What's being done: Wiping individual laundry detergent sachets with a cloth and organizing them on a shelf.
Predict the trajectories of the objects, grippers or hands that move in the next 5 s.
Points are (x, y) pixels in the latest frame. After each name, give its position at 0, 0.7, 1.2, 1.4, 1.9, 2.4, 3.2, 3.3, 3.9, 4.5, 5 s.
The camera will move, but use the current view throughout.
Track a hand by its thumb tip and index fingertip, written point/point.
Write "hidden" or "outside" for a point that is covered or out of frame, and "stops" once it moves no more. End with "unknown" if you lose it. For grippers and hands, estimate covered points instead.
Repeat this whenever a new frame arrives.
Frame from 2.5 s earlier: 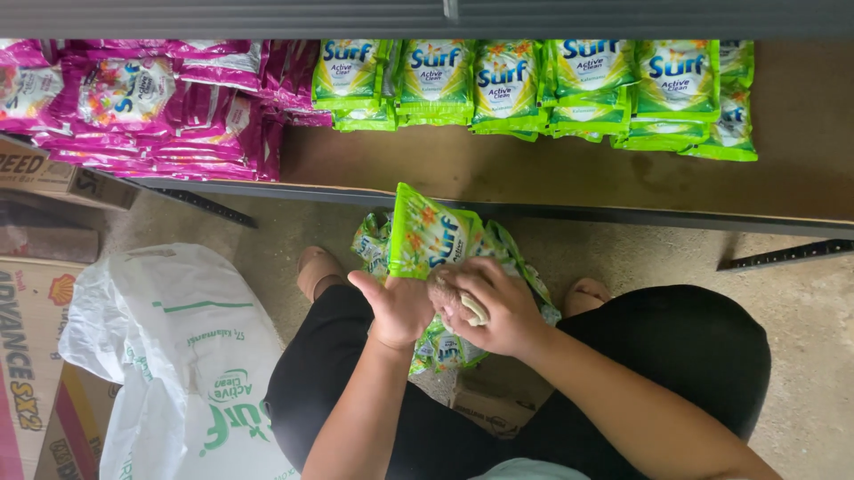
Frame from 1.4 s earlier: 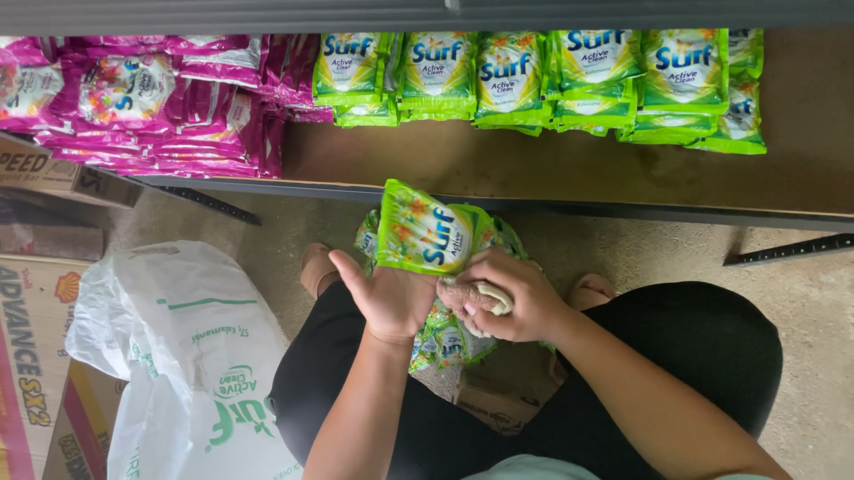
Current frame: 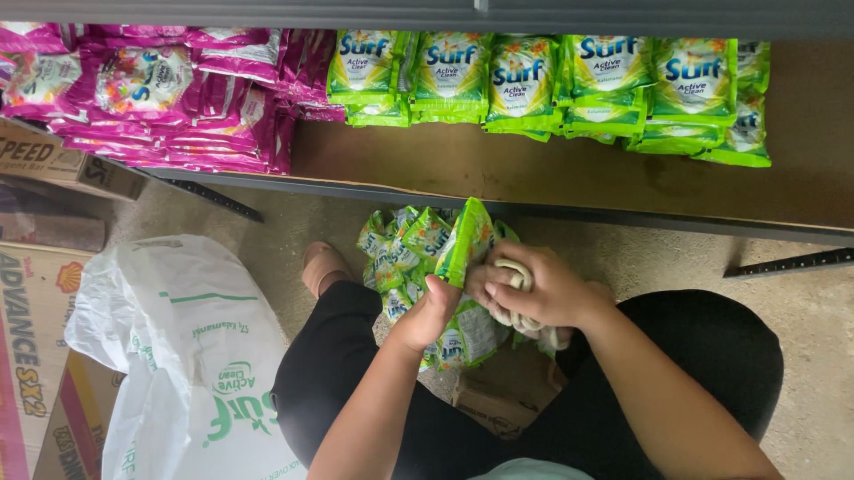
green Surf detergent sachet: (464, 243) (465, 254) (433, 240) (421, 240) (421, 238) (417, 239) (475, 280) (474, 277) (471, 266) (468, 260) (467, 259)
pink cloth with white stars: (507, 291) (527, 254) (509, 261) (501, 256) (498, 251) (500, 258) (569, 295) (567, 292) (535, 272) (514, 244) (518, 251)
left hand: (435, 267)/(483, 242) (418, 279)/(449, 280) (334, 265)/(420, 214) (328, 262)/(410, 208) (321, 250)/(403, 200) (314, 250)/(398, 200) (391, 239)/(472, 247) (408, 251)/(480, 264) (453, 308)/(463, 311) (426, 294)/(434, 326) (397, 281)/(460, 280)
right hand: (498, 287)/(497, 276) (518, 239)/(520, 217) (492, 246)/(500, 226) (489, 255)/(505, 230) (482, 262)/(500, 233) (483, 256)/(497, 222) (581, 289)/(549, 261) (580, 280)/(535, 259) (534, 273)/(511, 234) (495, 257)/(498, 224) (500, 251)/(506, 224)

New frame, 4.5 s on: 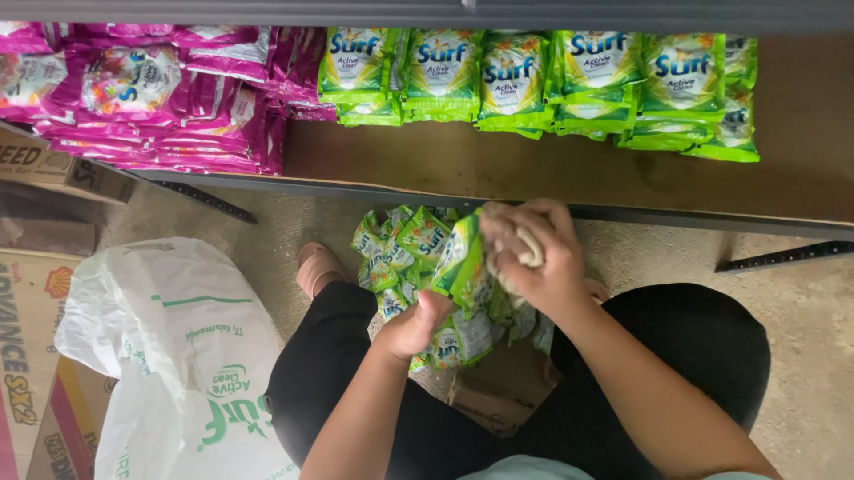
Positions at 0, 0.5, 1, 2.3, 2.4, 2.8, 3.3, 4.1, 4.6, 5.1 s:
green Surf detergent sachet: (463, 260) (463, 259) (450, 249) (453, 239) (444, 246) (435, 236) (402, 228) (429, 233) (428, 226) (423, 228)
pink cloth with white stars: (508, 244) (512, 251) (493, 257) (465, 281) (482, 252) (456, 289) (464, 288) (470, 290) stops
left hand: (422, 294)/(429, 326) (393, 281)/(456, 281) (370, 264)/(462, 227) (390, 262)/(462, 245) (386, 255)/(452, 227) (353, 255)/(445, 226) (310, 243)/(388, 196) (371, 250)/(425, 213) (367, 251)/(421, 209) (375, 257)/(417, 209)
right hand: (490, 257)/(493, 224) (495, 251)/(501, 224) (480, 263)/(488, 230) (455, 290)/(454, 265) (468, 264)/(476, 236) (448, 296)/(443, 282) (467, 301)/(451, 272) (459, 286)/(458, 268) (453, 283)/(460, 261) (459, 275)/(468, 263)

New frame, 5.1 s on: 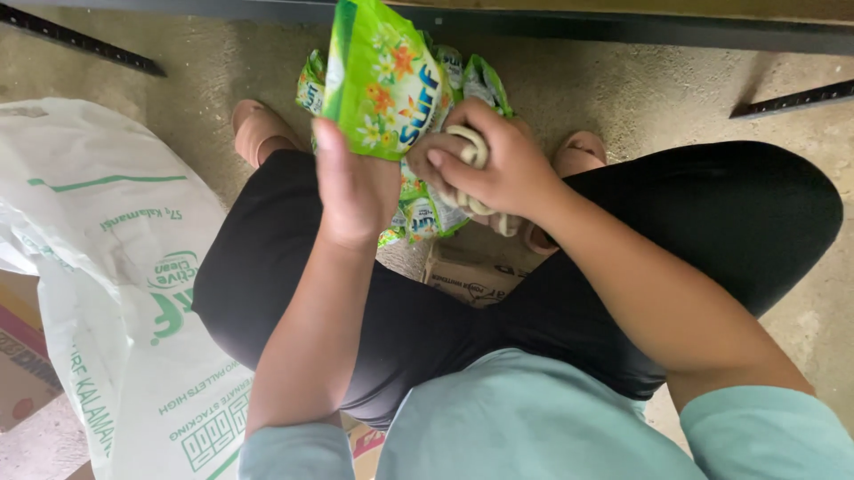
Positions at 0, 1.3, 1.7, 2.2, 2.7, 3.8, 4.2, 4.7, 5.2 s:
green Surf detergent sachet: (383, 83) (322, 92) (303, 127) (352, 76) outside (402, 61) (395, 56) (374, 12) (387, 34)
pink cloth with white stars: (454, 167) (391, 94) (375, 133) (447, 88) (432, 4) (480, 64) (489, 83) (441, 77) (513, 67)
left hand: (318, 128)/(373, 54) (356, 87)/(367, 75) (338, 128)/(342, 120) (388, 75)/(396, 58) (382, 35)/(409, 17) (326, 57)/(401, 23) (290, 91)/(392, 12) (271, 75)/(420, 9) (243, 60)/(360, 0)
right hand: (437, 154)/(448, 137) (416, 339)/(417, 331) (378, 316)/(374, 305) (450, 325)/(445, 320) (406, 92)/outside (459, 69)/(477, 13) (478, 52)/outside (435, 115)/(430, 52) (504, 12)/(499, 3)

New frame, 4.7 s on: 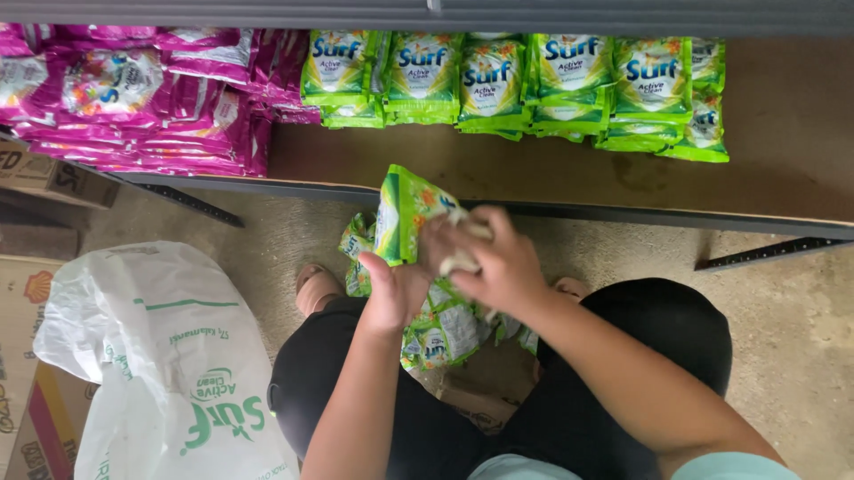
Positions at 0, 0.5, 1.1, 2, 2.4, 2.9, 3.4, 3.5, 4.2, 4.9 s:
green Surf detergent sachet: (411, 216) (418, 224) (438, 250) (414, 239) (422, 229) (431, 237) (431, 234) (430, 227) (424, 227) (408, 223)
pink cloth with white stars: (454, 244) (506, 236) (529, 266) (471, 252) (456, 283) (459, 285) (470, 262) (449, 285) (477, 246) (460, 262)
left hand: (345, 256)/(440, 209) (326, 241)/(402, 203) (399, 244)/(420, 204) (392, 232)/(432, 196) (393, 227)/(437, 190) (417, 236)/(450, 206) (420, 239)/(438, 198) (421, 239)/(436, 195) (410, 242)/(431, 185) (396, 242)/(419, 179)
right hand: (449, 269)/(446, 230) (498, 205)/(495, 195) (518, 212)/(514, 233) (460, 270)/(476, 244) (444, 301)/(451, 263) (444, 288)/(448, 270) (450, 280)/(471, 247) (436, 288)/(445, 259) (458, 247)/(474, 214) (439, 265)/(451, 238)

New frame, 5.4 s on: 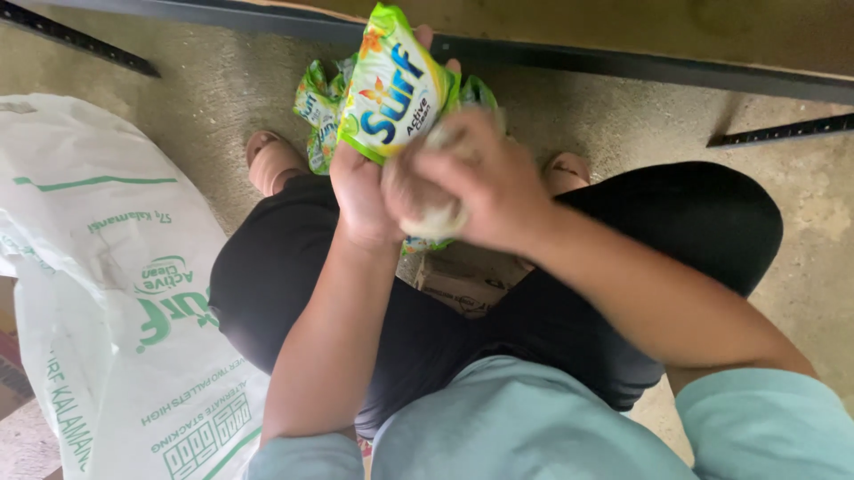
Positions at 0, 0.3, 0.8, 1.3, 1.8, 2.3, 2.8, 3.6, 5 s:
green Surf detergent sachet: (396, 89) (398, 96) (398, 113) (402, 122) (405, 129) (399, 132) (406, 138) (393, 125) (360, 133)
pink cloth with white stars: (427, 187) (458, 125) (441, 196) (491, 116) (435, 208) (467, 158) (500, 115) (475, 142) (522, 185)
left hand: (380, 118)/(401, 36) (401, 113)/(413, 34) (373, 132)/(409, 58) (370, 131)/(420, 80) (368, 128)/(423, 95) (370, 132)/(414, 99) (357, 122)/(417, 88) (357, 122)/(396, 93) (353, 135)/(359, 55)
right hand: (419, 189)/(419, 145) (435, 155)/(450, 106) (433, 193)/(434, 151) (463, 140)/(485, 91) (430, 221)/(433, 168) (444, 170)/(459, 116) (476, 124)/(497, 73) (456, 141)/(463, 102) (491, 130)/(476, 94)

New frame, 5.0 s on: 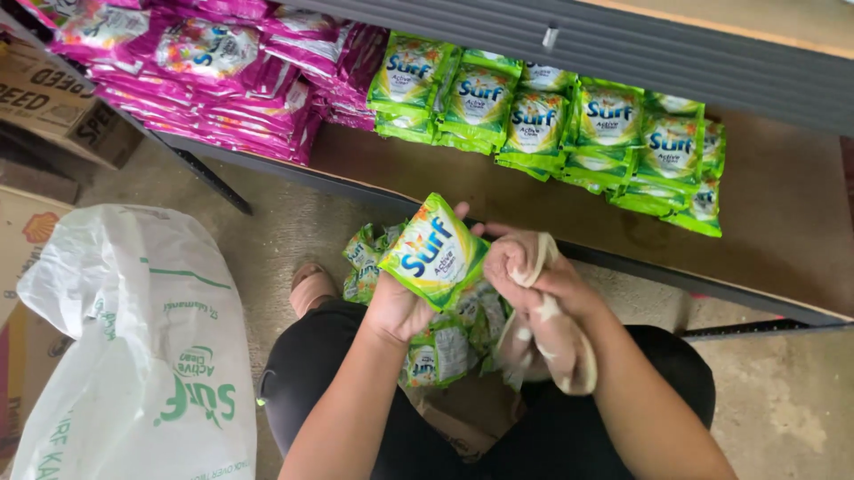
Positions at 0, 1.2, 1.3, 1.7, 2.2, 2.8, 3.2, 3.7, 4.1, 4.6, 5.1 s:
green Surf detergent sachet: (432, 252) (452, 268) (463, 271) (465, 243) (468, 244) (455, 252) (463, 258) (471, 281) (485, 236) (482, 251) (481, 239)
pink cloth with white stars: (538, 307) (493, 264) (495, 256) (445, 270) (450, 271) (486, 292) (486, 307) (488, 333) (480, 281) (502, 290) (504, 262)
left hand: (429, 252)/(444, 207) (460, 274)/(465, 278) (457, 276)/(461, 284) (453, 247)/(443, 235) (456, 259)/(443, 229) (465, 304)/(456, 294) (463, 312)/(455, 300) (462, 346)/(455, 323) (482, 260)/(475, 264) (472, 306)/(479, 304) (446, 259)/(495, 236)
right hand: (522, 267)/(514, 244) (482, 266)/(492, 236) (488, 254)/(497, 212) (501, 313)/(509, 272) (497, 475)/(496, 478) (483, 469)/(481, 474) (487, 415)/(478, 414) (482, 446)/(467, 446) (548, 325)/(542, 311) (521, 209)/(524, 216) (502, 230)/(511, 215)

